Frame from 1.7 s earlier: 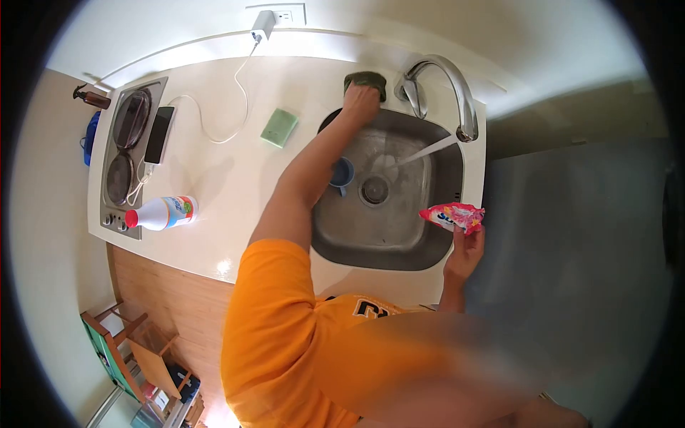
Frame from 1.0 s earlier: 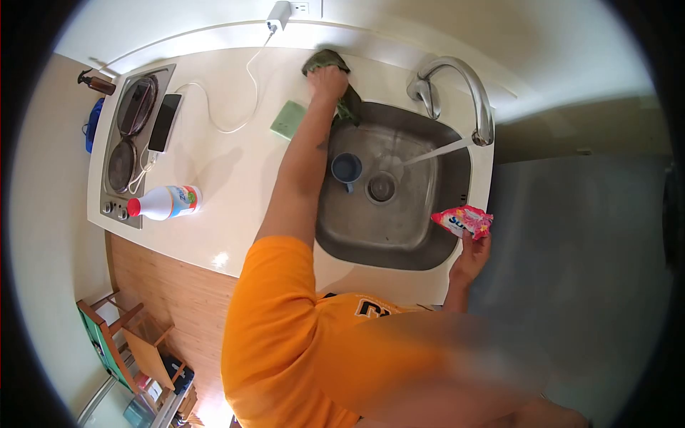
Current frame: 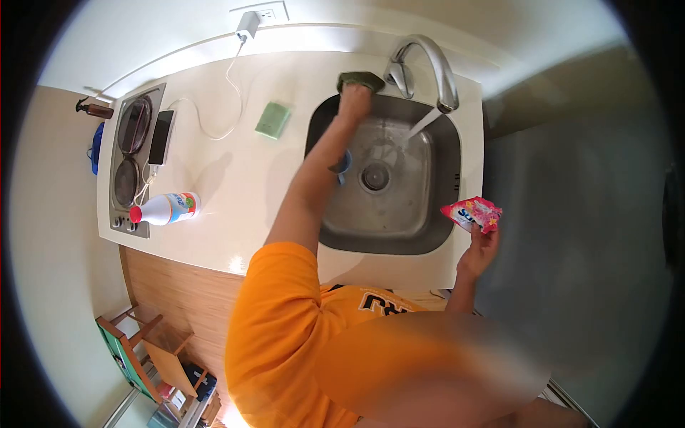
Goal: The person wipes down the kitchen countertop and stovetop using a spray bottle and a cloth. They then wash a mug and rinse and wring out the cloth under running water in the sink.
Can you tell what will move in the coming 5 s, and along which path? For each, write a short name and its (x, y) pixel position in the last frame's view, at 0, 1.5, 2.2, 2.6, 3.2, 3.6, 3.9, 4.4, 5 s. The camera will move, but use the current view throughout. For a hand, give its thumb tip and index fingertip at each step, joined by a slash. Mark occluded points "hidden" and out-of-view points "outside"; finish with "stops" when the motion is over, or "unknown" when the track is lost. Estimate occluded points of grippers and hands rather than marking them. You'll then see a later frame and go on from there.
dark green cloth: (361, 82) (460, 155) (385, 188) (367, 189) (360, 185) (357, 187) (357, 187) (345, 193) (356, 185)
pink Surf detergent packet: (473, 214) (503, 235) (433, 202) (400, 191) (389, 186) (380, 189) (378, 191) (300, 139) (275, 119)
left hand: (363, 93)/(365, 93) (471, 177)/(470, 169) (378, 169)/(392, 171) (358, 168)/(375, 170) (350, 162)/(362, 164) (349, 165)/(362, 168) (343, 165)/(360, 167) (332, 171)/(349, 169) (346, 162)/(360, 163)
right hand: (477, 221)/(485, 216) (506, 243)/(515, 235) (438, 206)/(416, 209) (394, 200)/(379, 205) (381, 195)/(370, 201) (379, 195)/(369, 201) (375, 196)/(366, 202) (310, 139)/(308, 133) (327, 131)/(326, 117)

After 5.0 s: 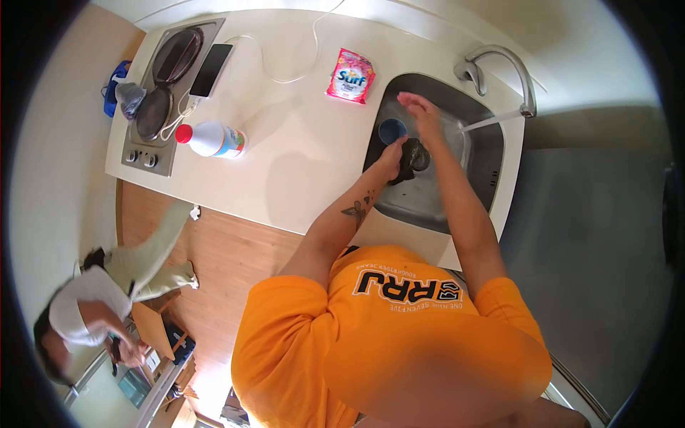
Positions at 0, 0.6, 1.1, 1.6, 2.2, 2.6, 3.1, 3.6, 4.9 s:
dark green cloth: (410, 158) (495, 146) (495, 156) (492, 147) (483, 154) (489, 150) (477, 143) (462, 151) (465, 158)
light blue mug: (392, 132) (392, 132) (392, 132) (392, 132) (392, 132) (392, 132) (392, 132) (392, 132) (458, 131)
left hand: (405, 135)/(416, 139) (445, 111)/(449, 118) (468, 121)/(463, 126) (440, 121)/(431, 120) (457, 123)/(453, 133) (464, 139)/(455, 131) (439, 121)/(446, 126) (437, 142)/(431, 139) (451, 107)/(451, 106)
right hand: (407, 101)/(405, 89) (467, 130)/(462, 124) (474, 126)/(470, 129) (475, 131)/(474, 129) (459, 128)/(459, 131) (471, 123)/(464, 122) (456, 124)/(457, 124) (453, 132)/(457, 133) (461, 122)/(461, 119)

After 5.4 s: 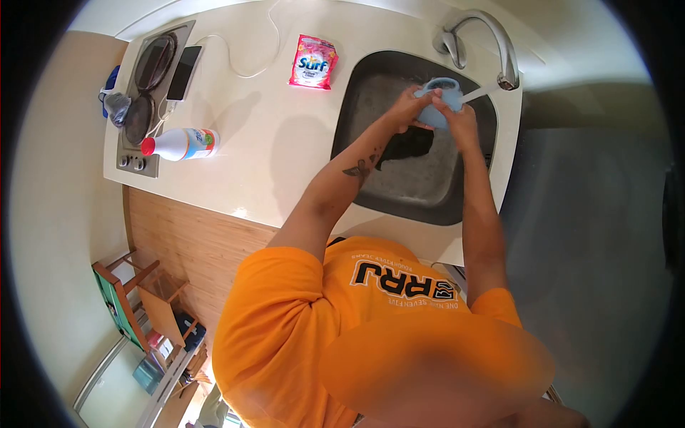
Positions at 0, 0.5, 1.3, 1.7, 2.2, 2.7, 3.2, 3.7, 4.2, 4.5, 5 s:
dark green cloth: (408, 144) (408, 144) (408, 144) (408, 144) (408, 144) (408, 144) (408, 144) (408, 144) (406, 130) (424, 114) (454, 115)
light blue mug: (440, 104) (435, 107) (419, 108) (423, 107) (440, 110) (437, 117) (427, 116) (367, 21) (370, 17) (362, 19) (362, 19)
left hand: (434, 85)/(435, 91) (426, 87)/(431, 94) (403, 80)/(421, 90) (419, 112)/(409, 88) (428, 88)/(434, 111) (432, 100)/(433, 110) (429, 117)/(417, 83) (377, 14)/outside (378, 19)/outside (415, 95)/(425, 76) (406, 98)/(406, 97)
right hand: (433, 107)/(438, 101) (424, 123)/(426, 111) (409, 123)/(419, 104) (430, 101)/(422, 95) (429, 123)/(432, 104) (430, 125)/(430, 110) (453, 107)/(439, 106) (440, 122)/(440, 116) (418, 138)/(427, 138) (436, 122)/(431, 118) (468, 112)/(469, 117)

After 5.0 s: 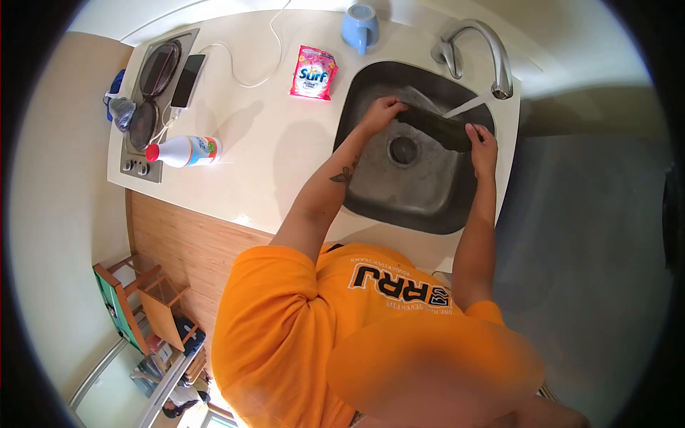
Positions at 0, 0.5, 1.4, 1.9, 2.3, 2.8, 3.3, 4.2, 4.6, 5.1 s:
dark green cloth: (436, 128) (427, 139) (413, 132) (419, 125) (423, 128) (420, 131) (408, 138) (426, 150) (398, 138) (376, 155)
left hand: (404, 108)/(404, 107) (433, 117)/(433, 123) (429, 94)/(415, 96) (425, 98)/(411, 91) (409, 126)/(412, 115) (427, 128)/(433, 132) (442, 116)/(434, 124) (429, 137)/(431, 139) (420, 122)/(427, 133) (422, 130)/(416, 136)
right hand: (465, 122)/(466, 126) (442, 115)/(442, 119) (436, 122)/(435, 122) (447, 118)/(445, 115) (452, 113)/(450, 105) (430, 113)/(431, 115) (444, 120)/(441, 119) (435, 121)/(436, 126) (456, 105)/(457, 103) (446, 110)/(450, 78)

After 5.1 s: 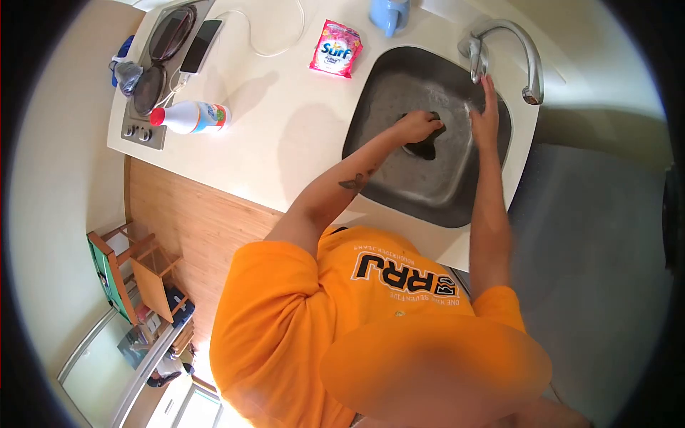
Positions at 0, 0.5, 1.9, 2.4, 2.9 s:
dark green cloth: (425, 140) (448, 123) (444, 140) (455, 152) (454, 153)
left hand: (443, 120)/(435, 126) (419, 125)/(417, 106) (439, 150)/(436, 144) (452, 170)/(453, 137) (452, 158)/(451, 152)
right hand: (469, 104)/(478, 74) (466, 135)/(465, 117) (447, 143)/(451, 138) (456, 164)/(457, 149) (461, 160)/(461, 158)

